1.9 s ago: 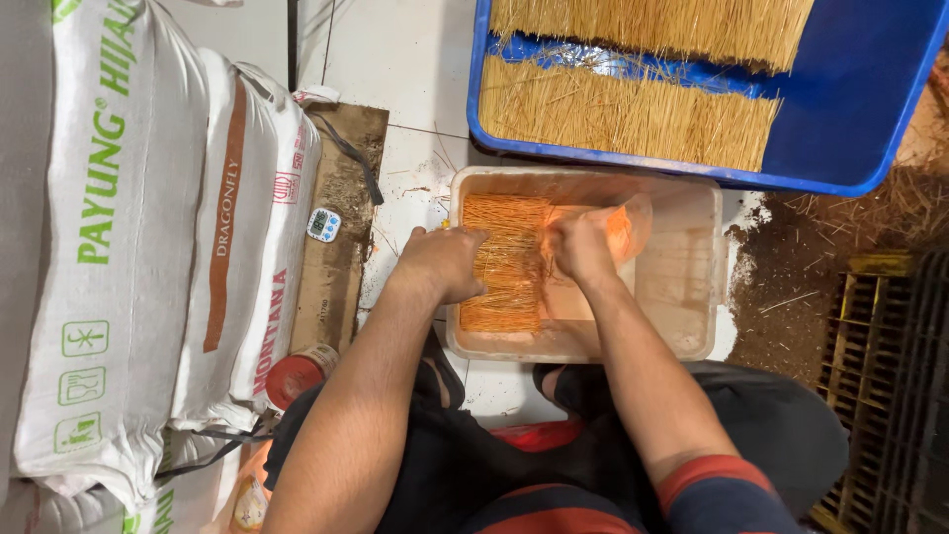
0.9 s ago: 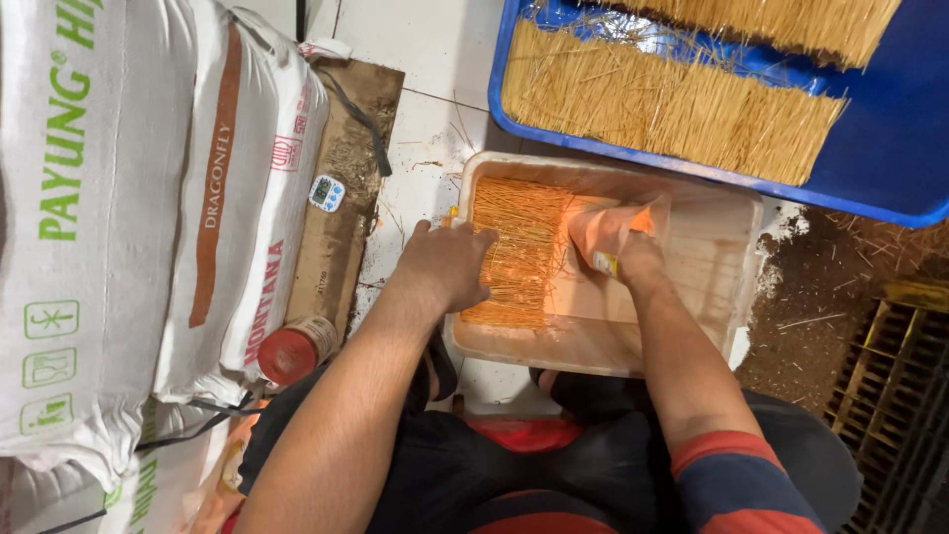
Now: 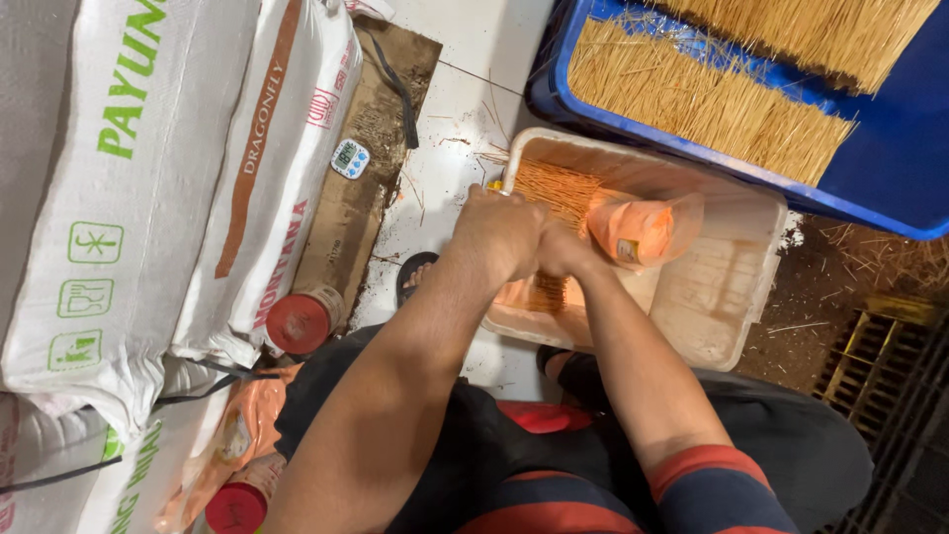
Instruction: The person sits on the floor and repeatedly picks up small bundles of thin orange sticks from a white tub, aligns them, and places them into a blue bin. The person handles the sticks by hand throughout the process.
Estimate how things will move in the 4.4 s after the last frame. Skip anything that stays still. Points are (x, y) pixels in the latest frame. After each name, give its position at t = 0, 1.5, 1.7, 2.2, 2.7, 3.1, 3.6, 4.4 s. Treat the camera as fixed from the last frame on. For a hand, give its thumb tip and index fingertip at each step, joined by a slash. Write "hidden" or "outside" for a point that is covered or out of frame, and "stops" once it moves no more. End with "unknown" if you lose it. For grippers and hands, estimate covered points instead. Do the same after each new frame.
bunch of thin orange sticks: (549, 230) (553, 226) (553, 226) (553, 226) (553, 226) (551, 234) (554, 241) (562, 246)
left hand: (520, 261)/(539, 214) (528, 259)/(538, 217) (532, 262)/(542, 207) (531, 246)/(541, 218) (532, 256)/(548, 210) (528, 265)/(539, 215) (532, 271)/(542, 213) (533, 276)/(540, 213)
right hand: (524, 232)/(520, 219) (622, 244)/(617, 237) (631, 243)/(625, 233) (610, 191)/(613, 195) (601, 197)/(609, 197) (603, 196)/(583, 206) (558, 242)/(536, 260) (547, 268)/(558, 243)

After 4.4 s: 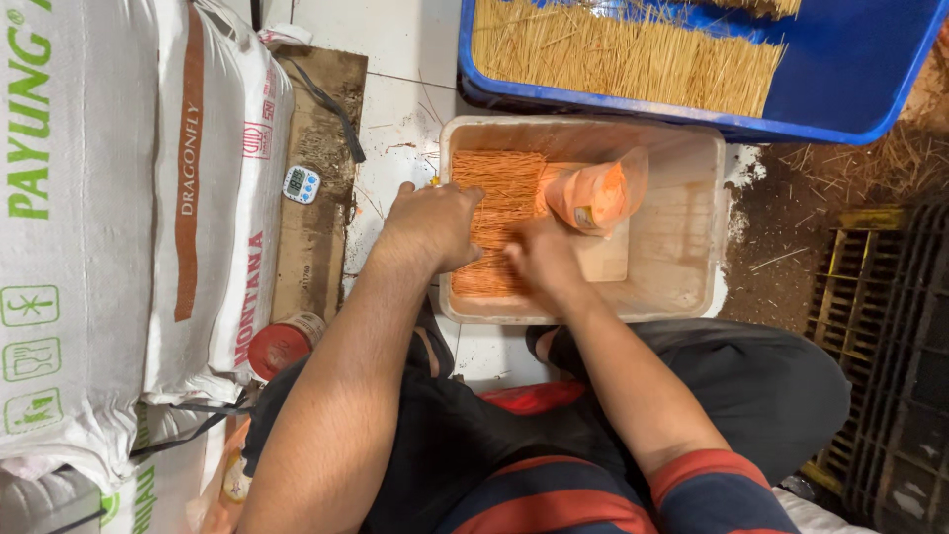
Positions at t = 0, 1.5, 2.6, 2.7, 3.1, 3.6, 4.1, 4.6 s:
bunch of thin orange sticks: (495, 223) (495, 209) (488, 206) (487, 206) (490, 205) (482, 208) (492, 211) (495, 214)
right hand: (506, 249)/(513, 223) (498, 257)/(497, 242) (463, 264)/(476, 250) (464, 266)/(477, 244) (493, 280)/(490, 257) (505, 211)/(500, 198) (489, 288)/(497, 260) (493, 281)/(492, 276)

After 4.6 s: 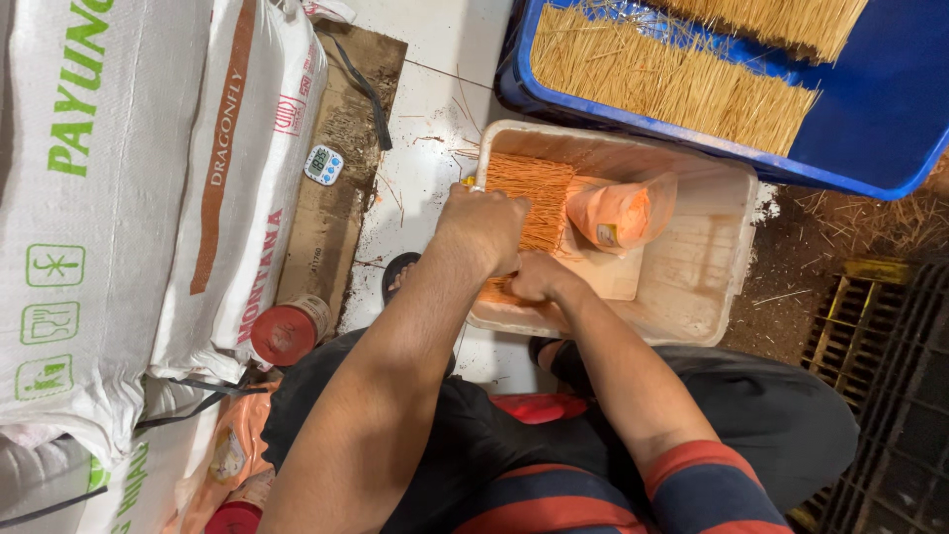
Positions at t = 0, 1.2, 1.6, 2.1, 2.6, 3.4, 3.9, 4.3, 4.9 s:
left hand: (507, 264)/(509, 222) (509, 270)/(510, 216) (511, 266)/(510, 218) (504, 265)/(507, 219) (480, 257)/(489, 236) (478, 262)/(485, 233) (486, 262)/(494, 206) (500, 261)/(507, 200) (498, 251)/(502, 193)
right hand: (507, 289)/(505, 283) (506, 301)/(497, 273) (499, 266)/(504, 258) (502, 249)/(503, 233) (510, 284)/(509, 264) (555, 235)/(545, 237) (538, 248)/(541, 241) (514, 259)/(526, 237) (514, 242)/(515, 220)

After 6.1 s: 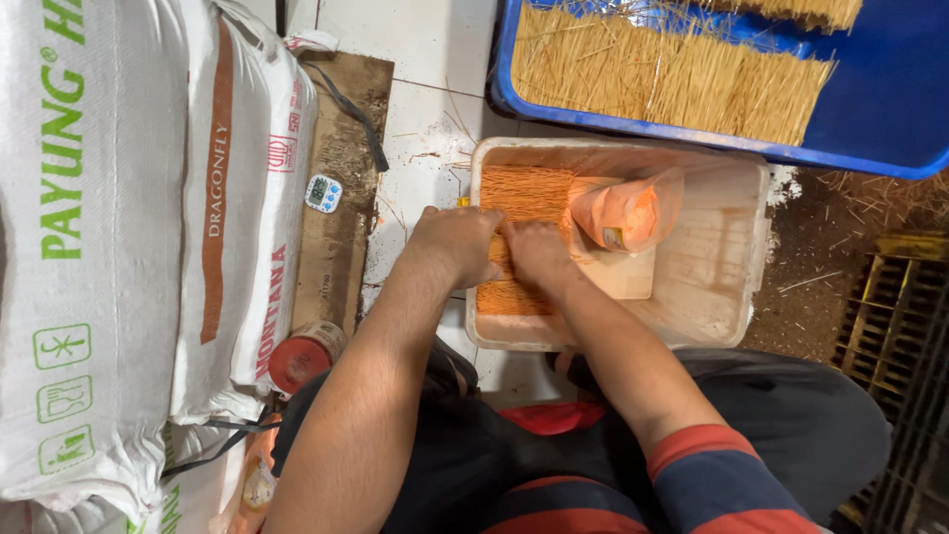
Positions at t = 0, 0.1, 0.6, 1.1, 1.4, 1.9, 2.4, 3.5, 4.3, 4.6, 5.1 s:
right hand: (519, 262)/(512, 229) (524, 254)/(516, 236) (531, 256)/(515, 228) (520, 249)/(521, 242) (526, 237)/(521, 217) (531, 222)/(535, 205) (532, 230)/(525, 208) (517, 223)/(512, 207) (530, 215)/(514, 186) (543, 186)/(530, 175) (526, 220)/(518, 209)

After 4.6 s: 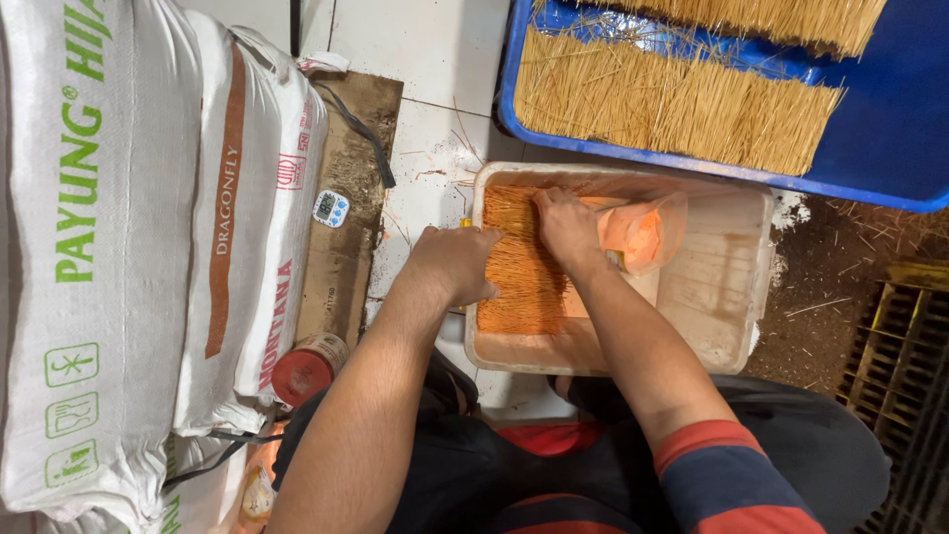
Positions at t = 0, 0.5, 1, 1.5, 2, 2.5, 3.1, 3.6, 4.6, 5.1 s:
left hand: (494, 297)/(496, 235) (491, 295)/(495, 234) (494, 295)/(498, 234) (492, 296)/(494, 233) (491, 295)/(495, 232) (494, 297)/(497, 232) (491, 312)/(490, 242) (486, 334)/(487, 259) (487, 329)/(490, 254) (492, 312)/(494, 240)
right hand: (551, 206)/(539, 195) (534, 239)/(526, 227) (541, 232)/(532, 225) (541, 213)/(541, 207) (580, 212)/(580, 210) (577, 188)/(569, 188) (574, 238)/(566, 233) (548, 276)/(538, 282) (523, 282)/(526, 272) (536, 240)/(527, 226)

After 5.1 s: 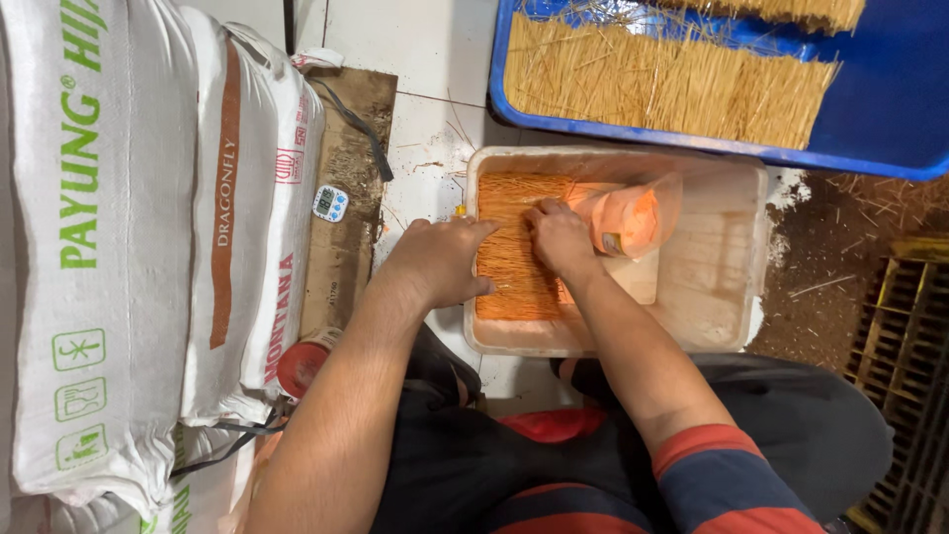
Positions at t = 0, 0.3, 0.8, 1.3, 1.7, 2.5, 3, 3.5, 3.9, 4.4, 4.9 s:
right hand: (536, 228)/(527, 214) (530, 222)/(532, 209) (528, 215)/(514, 205) (569, 184)/(573, 182) (569, 181)/(576, 184) (623, 234)/(623, 230) (618, 211)/(618, 203) (570, 198)/(567, 196) (530, 196)/(531, 193) (642, 235)/(647, 224) (632, 227)/(638, 217)

